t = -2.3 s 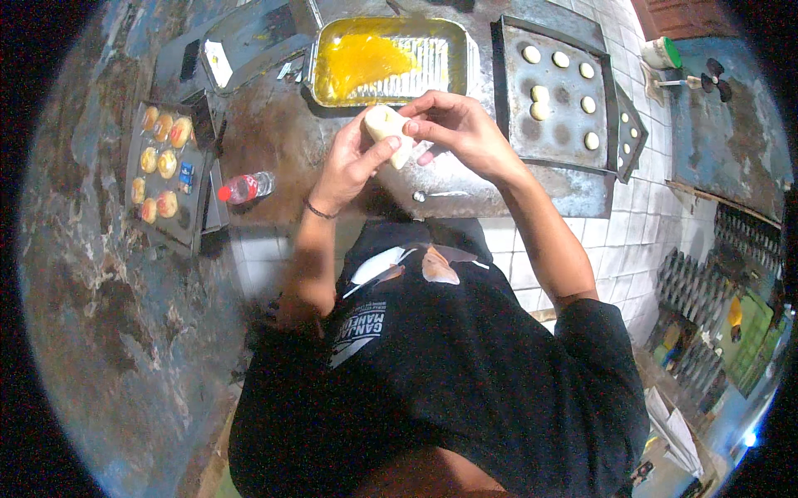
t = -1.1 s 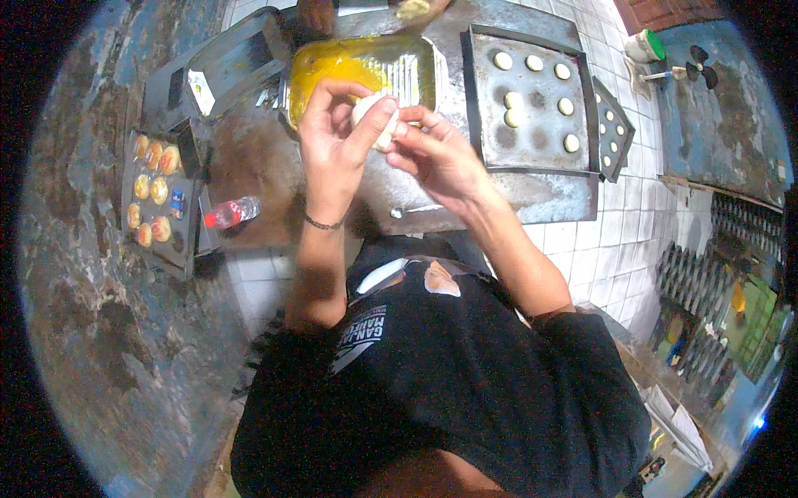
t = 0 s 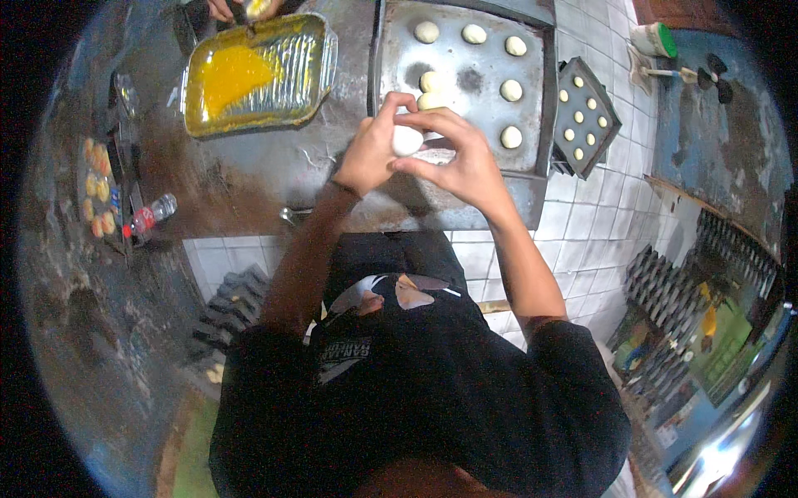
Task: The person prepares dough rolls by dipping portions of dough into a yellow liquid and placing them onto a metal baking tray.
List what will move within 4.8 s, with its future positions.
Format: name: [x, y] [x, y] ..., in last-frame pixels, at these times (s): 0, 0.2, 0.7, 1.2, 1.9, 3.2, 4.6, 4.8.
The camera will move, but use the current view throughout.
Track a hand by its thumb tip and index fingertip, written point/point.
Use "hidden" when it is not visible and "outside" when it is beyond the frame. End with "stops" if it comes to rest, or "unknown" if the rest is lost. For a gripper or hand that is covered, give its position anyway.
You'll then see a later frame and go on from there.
white dough ball: [405, 139] [417, 126] [414, 129] stops
white dough ball: [430, 102] [430, 102] [430, 102] [431, 105] [256, 141] [208, 189] [186, 177] [179, 171]
small metal spoon: [298, 213] [298, 213] [298, 213] [298, 213] hidden [307, 221] [211, 140] [178, 171]
left hand: [424, 142]/[412, 102] [412, 140]/[392, 94] [325, 193]/[298, 167] [340, 178]/[318, 148] [231, 106]/[272, 125] [222, 193]/[215, 179] [205, 179]/[195, 168] [205, 171]/[197, 155]
right hand: [406, 155]/[409, 123] [417, 136]/[415, 115] [403, 159]/[391, 122] [443, 114]/[434, 104] [257, 135]/[271, 129] [319, 210]/[314, 201] [232, 134]/[230, 131] [214, 179]/[192, 167]

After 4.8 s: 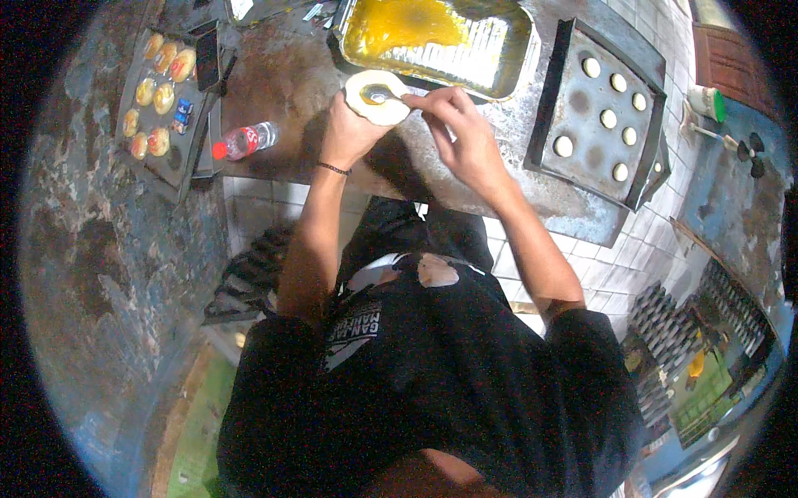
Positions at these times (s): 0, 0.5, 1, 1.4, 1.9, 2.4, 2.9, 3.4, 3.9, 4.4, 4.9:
white dough ball: [378, 97] [391, 119] [431, 155] [431, 142] [434, 151] [436, 142] [465, 119] [618, 184] [633, 173] [605, 160] [601, 162]
small metal spoon: [393, 96] [448, 183] [453, 188] stops
left hand: [404, 111]/[388, 88] [412, 133]/[402, 114] [439, 182]/[449, 135] [433, 134]/[443, 126] [420, 115]/[437, 110] [440, 127]/[440, 107] [461, 113]/[449, 81] [631, 203]/[642, 145] [620, 177]/[634, 147] [581, 155]/[586, 110] [528, 174]/[519, 140]
right hand: [436, 126]/[414, 101] [460, 177]/[469, 155] [445, 163]/[442, 136] [434, 184]/[444, 94] [456, 146]/[455, 113] [460, 144]/[468, 98] [484, 118]/[479, 98] [580, 167]/[581, 137] [636, 203]/[643, 179] [598, 165]/[600, 150] [590, 158]/[592, 130]

